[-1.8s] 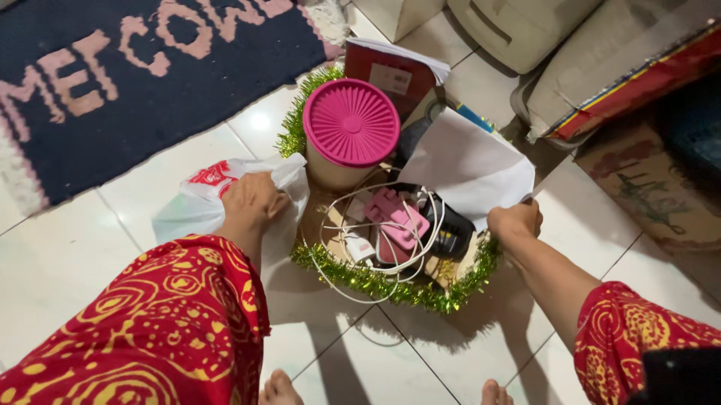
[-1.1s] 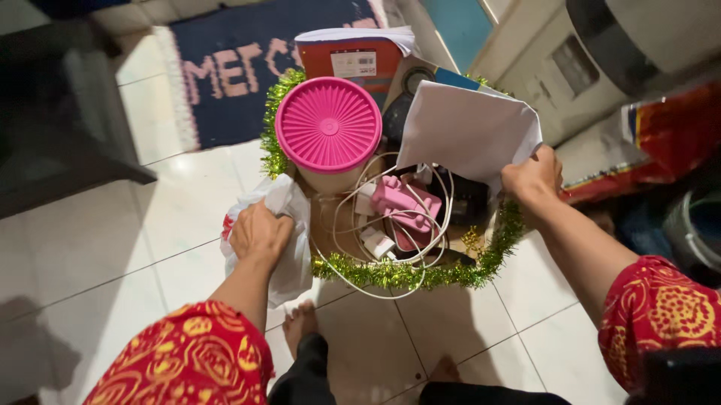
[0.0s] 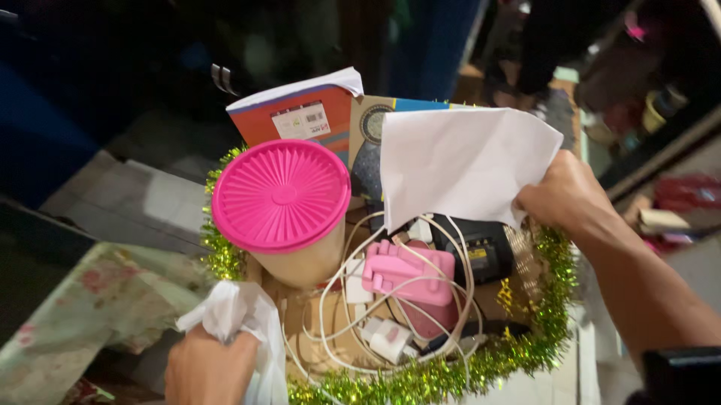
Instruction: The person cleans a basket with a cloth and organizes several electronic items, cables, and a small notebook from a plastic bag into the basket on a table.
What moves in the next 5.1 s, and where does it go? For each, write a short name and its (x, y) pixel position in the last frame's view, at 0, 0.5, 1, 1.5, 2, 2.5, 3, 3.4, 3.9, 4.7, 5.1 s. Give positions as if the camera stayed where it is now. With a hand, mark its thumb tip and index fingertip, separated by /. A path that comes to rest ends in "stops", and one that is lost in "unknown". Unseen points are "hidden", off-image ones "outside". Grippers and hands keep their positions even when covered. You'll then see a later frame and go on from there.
wicker basket with green tinsel: (394, 276) (337, 226) (279, 203) (212, 215) (148, 186) (115, 187) (79, 201) (59, 214) (64, 222) outside outside
white plastic bag with red print: (248, 343) (188, 341) (174, 365) (132, 378) (101, 326) (127, 303) (90, 302) (72, 311) (81, 343) outside outside
plastic container with pink lid: (287, 214) (179, 167) (81, 180) (1, 220) outside outside outside outside outside outside outside
red notebook with yellow car cover: (299, 116) (175, 85) (49, 119) outside outside outside outside outside outside outside outside
white papers with blue and tan booklet: (462, 165) (363, 103) (257, 83) (182, 110) (108, 104) (68, 130) (43, 147) (18, 162) outside outside outside
bunch of white chargers and cables: (383, 309) (314, 244) (256, 208) (174, 217) (107, 167) (94, 167) (40, 177) (2, 194) outside outside outside
pink phone stand: (408, 272) (342, 217) (279, 192) (218, 208) (154, 179) (124, 185) (89, 193) (66, 202) (72, 213) outside outside
red and white box speaker: (430, 315) (361, 231) (292, 182) (206, 190) (131, 140) (107, 140) (52, 150) (12, 164) (5, 163) outside outside
black strap: (467, 341) (419, 248) (365, 190) (295, 192) (220, 153) (178, 156) (140, 164) (115, 175) hidden hidden hidden
left hand: (245, 328)/(219, 317) (187, 314)/(161, 337) (158, 361)/(137, 376) (122, 377)/(94, 397) (83, 316)/(76, 339) (79, 297)/(74, 319) (46, 293)/(41, 319) (42, 307)/(31, 323) (62, 343)/(46, 370) outside outside
right hand: (521, 198)/(525, 183) (425, 124)/(430, 110) (323, 85)/(323, 67) (247, 103)/(243, 86) (167, 93)/(166, 81) (118, 109)/(114, 101) (89, 129)/(84, 117) (61, 143)/(59, 130) (6, 161)/(1, 157) outside outside

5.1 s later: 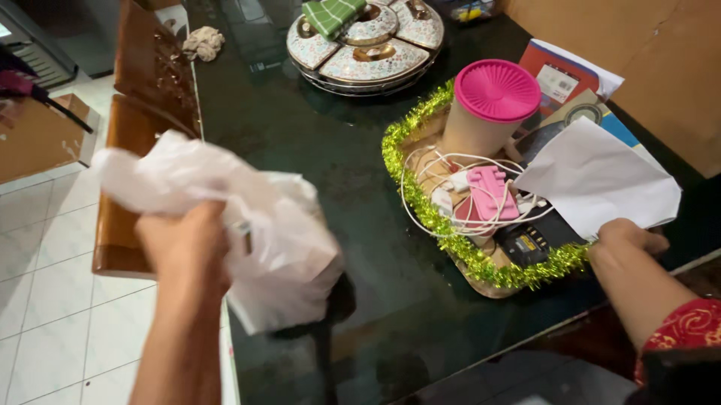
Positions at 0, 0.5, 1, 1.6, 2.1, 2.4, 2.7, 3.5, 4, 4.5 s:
wicker basket with green tinsel: (507, 191) (506, 188) (511, 189) (523, 175) (522, 180) (537, 156) (544, 146) (530, 145) stops
white plastic bag with red print: (261, 236) (332, 193) (330, 180) stops
plastic container with pink lid: (488, 110) (484, 100) (485, 88) (514, 89) (514, 93) (532, 71) (536, 63) (532, 72) stops
red notebook with yellow car cover: (563, 81) (571, 78) (573, 79) (582, 70) (583, 73) (606, 52) (612, 41) (570, 86) stops
white papers with blue and tan booklet: (597, 178) (594, 179) (601, 174) (597, 157) (598, 165) (613, 147) (621, 131) (598, 126) (446, 266) (450, 247)
bunch of white chargers and cables: (460, 196) (446, 186) (453, 170) (477, 168) (479, 171) (484, 152) (487, 146) stops
pink phone stand: (491, 194) (487, 191) (497, 192) (497, 179) (503, 179) (519, 154) (528, 143) stops
red and white box speaker: (471, 214) (460, 204) (464, 186) (482, 186) hidden hidden hidden (500, 164) stops
left hand: (216, 188)/(204, 178) (309, 134)/(298, 120) (338, 154)/(260, 127) (467, 203)/(438, 183) (481, 186)/(453, 199) (495, 163)/(476, 169) (512, 157)/(482, 161) (458, 166)/(452, 164) (419, 270)/(398, 256) (420, 235)/(392, 207)
right hand: (629, 219)/(649, 224) (606, 224)/(639, 235) (605, 206)/(717, 197) (619, 166)/(638, 156) (622, 165)/(644, 151) (636, 148)/(661, 132) (644, 132)/(667, 114) (616, 142)/(613, 127) (467, 263)/(463, 247) (533, 171)/(532, 147)

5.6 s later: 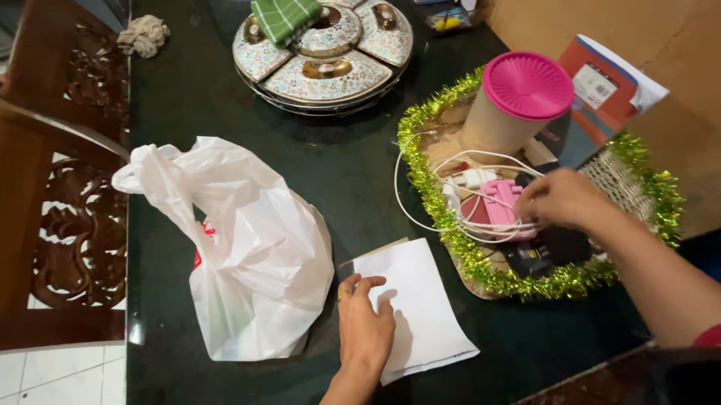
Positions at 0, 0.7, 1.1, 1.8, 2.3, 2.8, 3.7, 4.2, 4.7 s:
white plastic bag with red print: (254, 250) (254, 250) (254, 250) (254, 250) (210, 316) (237, 306) (244, 273) stops
red notebook with yellow car cover: (595, 101) (595, 101) (595, 101) (595, 101) (595, 101) (595, 101) (595, 101) (613, 84) (520, 99)
small clear bottle: hidden hidden hidden (332, 193) (173, 263) hidden hidden hidden hidden
left hand: (385, 299)/(382, 283) (363, 286)/(362, 270) (355, 281)/(362, 263) (217, 250)/(160, 233) (72, 302)/(107, 284) (114, 328)/(155, 310) (377, 238)/(379, 205) (416, 204)/(431, 191) (379, 223)/(419, 239)
right hand: (523, 213)/(521, 211) (452, 172)/(450, 161) (456, 167)/(460, 163) (339, 194)/(326, 185) (164, 239)/(162, 237) (263, 295)/(237, 293) (630, 147)/(646, 133) (641, 97)/(650, 96) (664, 149)/(657, 160)

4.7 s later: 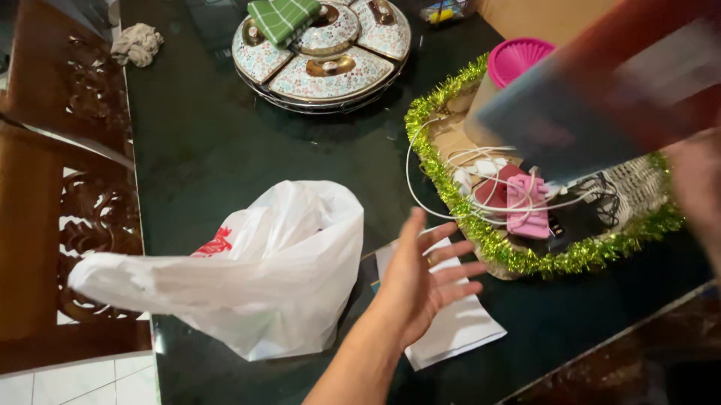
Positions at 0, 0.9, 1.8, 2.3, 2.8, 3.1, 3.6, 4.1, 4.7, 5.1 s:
red notebook with yellow car cover: (614, 96) (428, 308) (435, 298) stops
bunch of white chargers and cables: (484, 180) (484, 180) (490, 183) (505, 176) (463, 167) (443, 161) (451, 161) (469, 152) (399, 162) (377, 153)
left hand: (414, 220)/(449, 234) (403, 299)/(369, 277) (441, 287)/(420, 256) (461, 247)/(461, 216) (414, 173)/(427, 172) (370, 125)/(393, 136) (380, 71)/(407, 88) (427, 74)/(443, 82) (348, 129)/(346, 136) (317, 114)/(317, 120)
right hand: (689, 138)/(680, 149) (455, 318)/(480, 279) (524, 193)/(547, 213) (578, 155)/(577, 142) (519, 178)/(487, 165) (552, 197)/(559, 178) (545, 171)/(557, 163) (645, 70)/(650, 67) (481, 153)/(472, 133) (568, 145)/(571, 138)

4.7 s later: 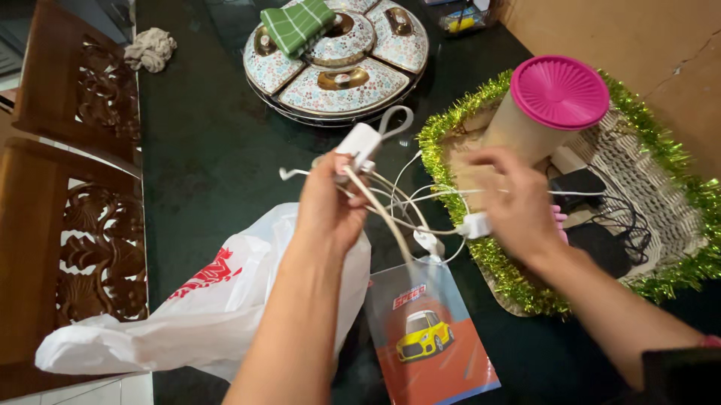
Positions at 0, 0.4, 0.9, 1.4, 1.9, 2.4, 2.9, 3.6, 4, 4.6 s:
bunch of white chargers and cables: (394, 197) (373, 187) (387, 196) (380, 176) (358, 186) (361, 200) (361, 188) stops
pink phone stand: (559, 223) (559, 223) (559, 223) (559, 223) (559, 223) (561, 224) (564, 225) (502, 196) stops
left hand: (348, 154)/(345, 162) (317, 138)/(317, 144) (341, 138)/(342, 148) (324, 113)/(313, 99) (324, 127)/(316, 119) (362, 218)/(342, 188) (464, 173)/(454, 126) (410, 104)/(427, 59) (322, 75)/(351, 43) (308, 116)/(300, 105)
right hand: (488, 185)/(479, 164) (592, 171)/(596, 163) (569, 167)/(596, 163) (610, 165)/(600, 171) (397, 227)/(412, 225) (499, 214)/(504, 209) (546, 229)/(586, 209) (576, 220)/(575, 214) (561, 212)/(563, 204) (560, 216)/(569, 212)

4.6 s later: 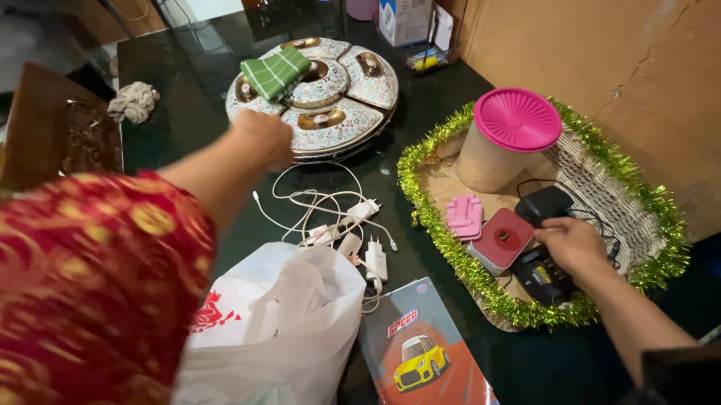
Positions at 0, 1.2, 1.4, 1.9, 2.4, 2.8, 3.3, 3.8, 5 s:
plastic container with pink lid: (508, 138) (433, 127) (388, 184) (395, 206) (389, 219) (376, 212) stops
bunch of white chargers and cables: (338, 225) (338, 225) (312, 228) (300, 227) (310, 241) stops
red and white box speaker: (501, 240) (501, 240) (501, 240) (501, 240) (501, 240) (501, 240) (503, 256) (567, 213) outside
left hand: (284, 158)/(276, 147) (406, 302)/(404, 268) (385, 292)/(383, 263) (344, 208)/(341, 216) (366, 192)/(352, 180) (342, 188)/(328, 184) (464, 236)/(474, 209) (481, 268)/(482, 261) (388, 336)/(372, 321)
right hand: (536, 233)/(545, 228) (474, 139)/(463, 132) (429, 178)/(420, 174) (433, 200)/(421, 205) (444, 202)/(430, 198) (554, 250)/(539, 205) (508, 281)/(489, 219) (546, 236)/(570, 199) outside/(461, 382)

